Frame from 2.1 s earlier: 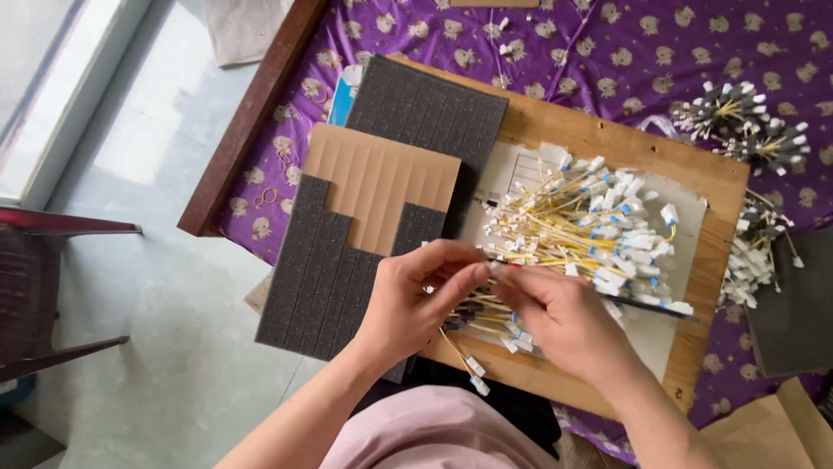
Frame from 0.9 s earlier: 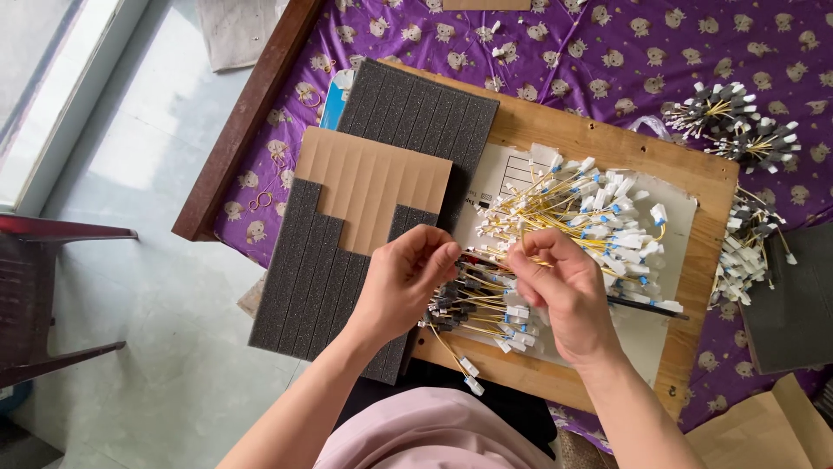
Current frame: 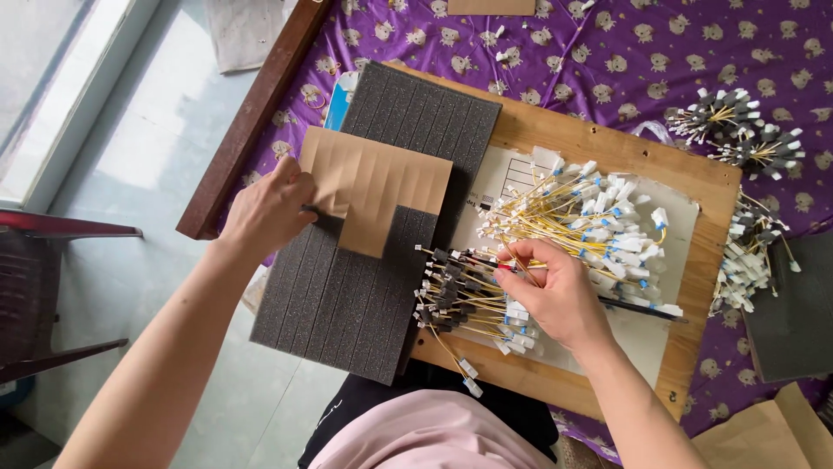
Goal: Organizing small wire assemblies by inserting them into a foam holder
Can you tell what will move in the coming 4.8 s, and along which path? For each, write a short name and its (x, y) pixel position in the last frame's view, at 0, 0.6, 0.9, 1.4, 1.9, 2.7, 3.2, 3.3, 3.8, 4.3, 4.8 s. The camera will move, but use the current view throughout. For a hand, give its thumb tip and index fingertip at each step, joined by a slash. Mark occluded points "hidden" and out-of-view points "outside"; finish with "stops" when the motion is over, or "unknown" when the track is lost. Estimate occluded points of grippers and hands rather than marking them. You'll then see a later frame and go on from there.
small gray foam piece: (312, 211) (484, 283) (482, 272) (485, 268) (484, 302) (477, 308) (446, 298) hidden hidden hidden hidden
yellow wire with white connectors: (505, 266) (510, 267) (508, 267) (507, 268) (502, 300) (493, 306) (478, 301) (474, 299) (479, 302) hidden hidden
yellow wire with white connectors: (523, 266) (526, 266) (523, 266) (529, 269) (537, 279) (526, 283) hidden hidden hidden (493, 263) (503, 265)
left hand: (313, 215)/(306, 199) (477, 293)/(471, 289) (476, 283)/(472, 285) (488, 273)/(483, 287) (480, 277)/(507, 279) (487, 325)/(480, 255) (461, 302)/(468, 287) (456, 302)/(464, 289) (457, 307)/(466, 295) (294, 209)/(309, 175) (298, 212)/(269, 200)
right hand: (498, 278)/(500, 261) (500, 278)/(496, 259) (500, 277)/(494, 261) (506, 272)/(505, 266) (510, 296)/(511, 294) (501, 302)/(503, 305) (482, 265)/(472, 245) (476, 269)/(470, 252) (482, 270)/(469, 250) (481, 269)/(469, 247) (497, 272)/(494, 251)

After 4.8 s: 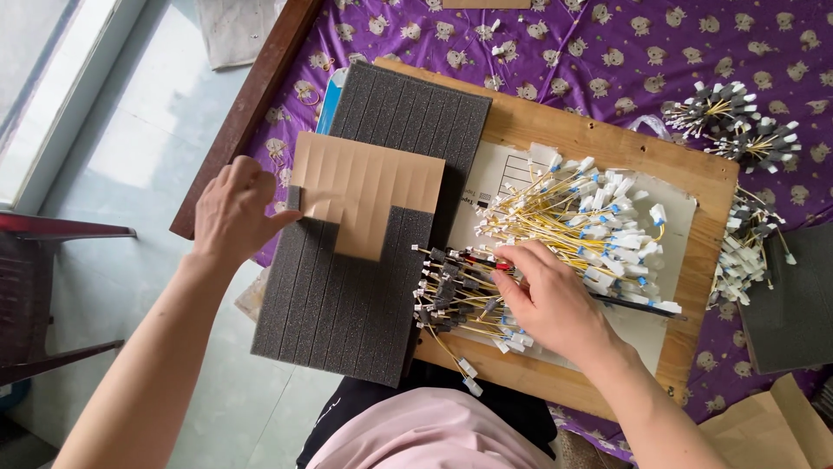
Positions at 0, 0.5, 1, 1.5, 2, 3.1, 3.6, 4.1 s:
small gray foam piece: (294, 198) (291, 208) (349, 224) (480, 275) (487, 269) (479, 308) (488, 348) (488, 348)
yellow wire with white connectors: (501, 264) (498, 265) (498, 265) (500, 266) (507, 270) (496, 309) (496, 317) (496, 317)
left hand: (293, 214)/(264, 202) (286, 217)/(287, 196) (339, 231)/(336, 231) (480, 283)/(475, 282) (469, 278)/(476, 300) (477, 332)/(479, 252) (463, 307)/(470, 298) (338, 247)/(349, 224)
right hand: (496, 272)/(492, 250) (496, 271)/(491, 260) (500, 271)/(488, 261) (500, 271)/(489, 260) (503, 262)/(500, 261) (496, 311)/(499, 323) (508, 279)/(499, 277) (566, 249)/(571, 252)

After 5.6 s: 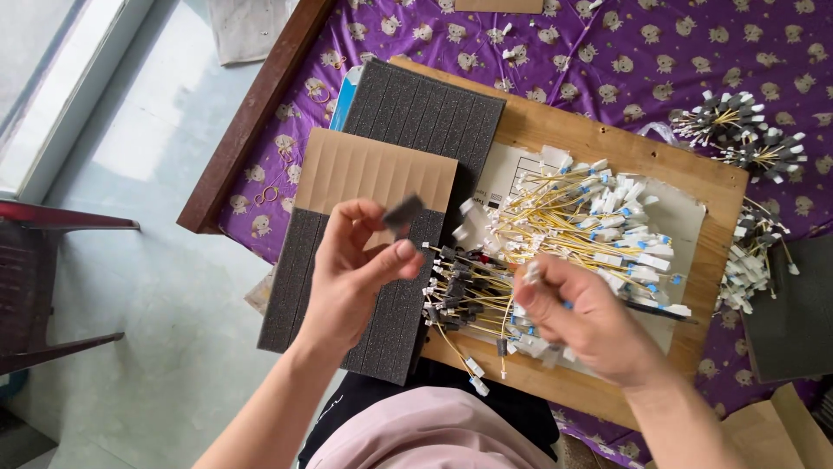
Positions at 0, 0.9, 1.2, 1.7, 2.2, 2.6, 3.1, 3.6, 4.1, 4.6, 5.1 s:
small gray foam piece: (402, 212) (468, 209) (451, 209) (474, 276) (494, 274) (499, 285) (491, 274) (493, 278) (494, 280) (487, 296) (484, 302)
bunch of yellow wires with white connectors: (544, 293) (574, 282) (553, 284) (555, 286) (556, 286) (553, 286) (554, 285) (575, 287) (578, 312) (577, 314) (571, 317)
left hand: (408, 244)/(384, 216) (480, 247)/(452, 210) (469, 240)/(440, 214) (473, 289)/(466, 288) (495, 282)/(485, 285) (498, 293)/(489, 297) (490, 278)/(480, 285) (488, 277)/(499, 328) (450, 249)/(504, 296) (491, 310)/(492, 263) (481, 312)/(490, 238)
right hand: (521, 292)/(512, 300) (532, 277)/(524, 261) (513, 265)/(512, 258) (515, 279)/(509, 266) (525, 274)/(525, 262) (526, 273)/(525, 275) (528, 271)/(526, 274) (525, 272)/(526, 271) (527, 303)/(529, 299) (525, 304)/(522, 304) (521, 317)/(520, 312)

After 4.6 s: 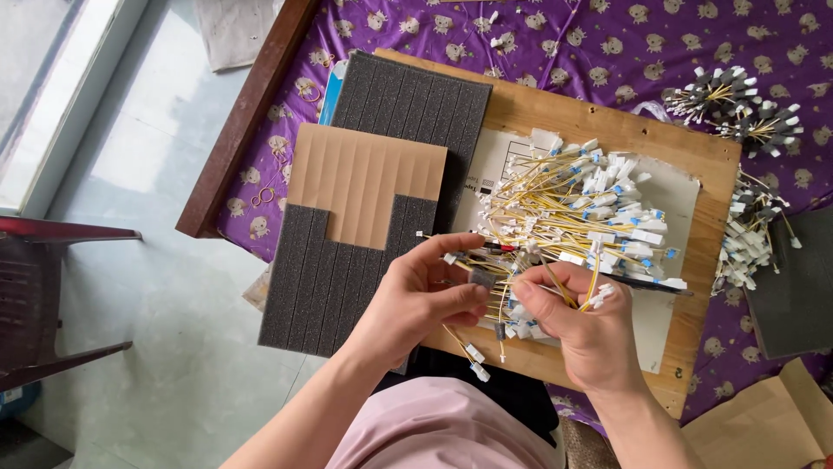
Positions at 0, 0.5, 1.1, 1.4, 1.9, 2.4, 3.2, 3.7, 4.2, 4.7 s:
small gray foam piece: (319, 225) (319, 225) (319, 225) (319, 225) (315, 231) (312, 236) (486, 256) (493, 249) (484, 274) (485, 282)
bunch of yellow wires with white connectors: (573, 292) (567, 296) (600, 305) (576, 283) (528, 265) (533, 269) (540, 261) (554, 265) (561, 283) (556, 286)
left hand: (486, 292)/(485, 246) (474, 293)/(482, 221) (441, 262)/(445, 242) (469, 289)/(473, 264) (327, 241)/(333, 211) (323, 247)/(306, 222) (486, 265)/(482, 267) (485, 266)/(495, 301) (493, 294)/(495, 247) (479, 303)/(480, 222)
right hand: (520, 285)/(518, 286) (517, 299)/(516, 294) (566, 294)/(551, 278) (537, 269)/(523, 262) (501, 257)/(489, 244) (519, 269)/(506, 230) (514, 262)/(509, 236) (516, 245)/(510, 240) (511, 270)/(507, 268) (513, 286)/(511, 287)

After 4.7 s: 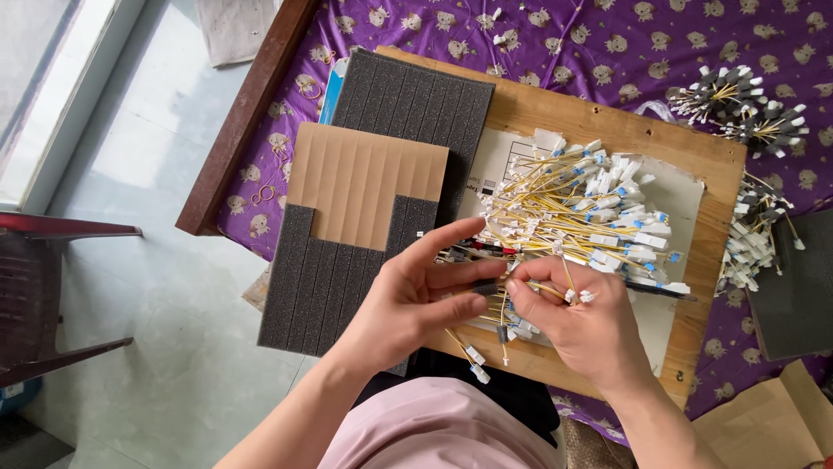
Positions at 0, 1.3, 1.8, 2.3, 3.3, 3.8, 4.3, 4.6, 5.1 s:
small gray foam piece: (305, 223) (300, 237) (310, 236) (492, 261) (498, 249) (490, 273) hidden hidden hidden
bunch of yellow wires with white connectors: (557, 289) (510, 260) (517, 254) (527, 252) (558, 271) (554, 286) (556, 271) (549, 272) (515, 261)
left hand: (480, 308)/(481, 225) (303, 252)/(303, 224) (319, 246)/(299, 241) (491, 272)/(487, 270) (437, 220)/(501, 247) (464, 255)/(482, 241) (482, 301)/(494, 253) (485, 285)/(495, 264) (448, 253)/(448, 251)
right hand: (513, 289)/(511, 290) (482, 257)/(471, 239) (497, 250)/(486, 223) (508, 255)/(498, 238) (511, 273)/(512, 274) (511, 287)/(512, 288) (523, 265)/(508, 287) (522, 255)/(505, 245) (490, 252)/(477, 241)

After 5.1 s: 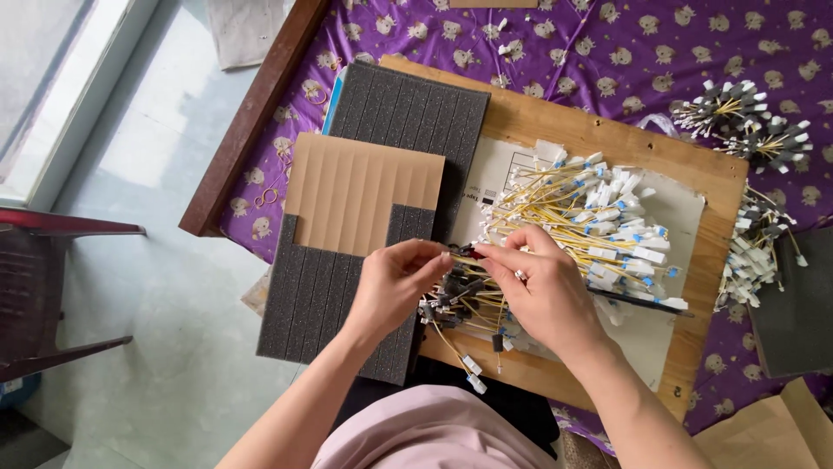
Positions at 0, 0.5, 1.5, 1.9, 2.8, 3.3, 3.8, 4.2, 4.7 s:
small gray foam piece: (398, 220) (398, 220) (391, 234) (477, 277) (491, 261) (485, 291) (483, 289) hidden hidden
bunch of yellow wires with white connectors: (513, 268) (524, 265) (520, 263) (520, 264) (534, 270) (541, 293) (537, 295) (543, 296) hidden
left hand: (447, 259)/(447, 257) (414, 234)/(420, 240) (390, 239)/(373, 228) (468, 283)/(463, 273) (484, 258)/(485, 295) (489, 302)/(499, 270) (464, 277)/(472, 222) (488, 310)/(508, 254) (502, 321)/(501, 276)
right hand: (488, 259)/(476, 248) (497, 256)/(489, 251) (499, 263)/(489, 249) (502, 265)/(487, 254) (509, 265)/(505, 262) (508, 293)/(503, 294) (502, 299)/(502, 302) (500, 305)/(504, 312) (517, 290)/(502, 231)

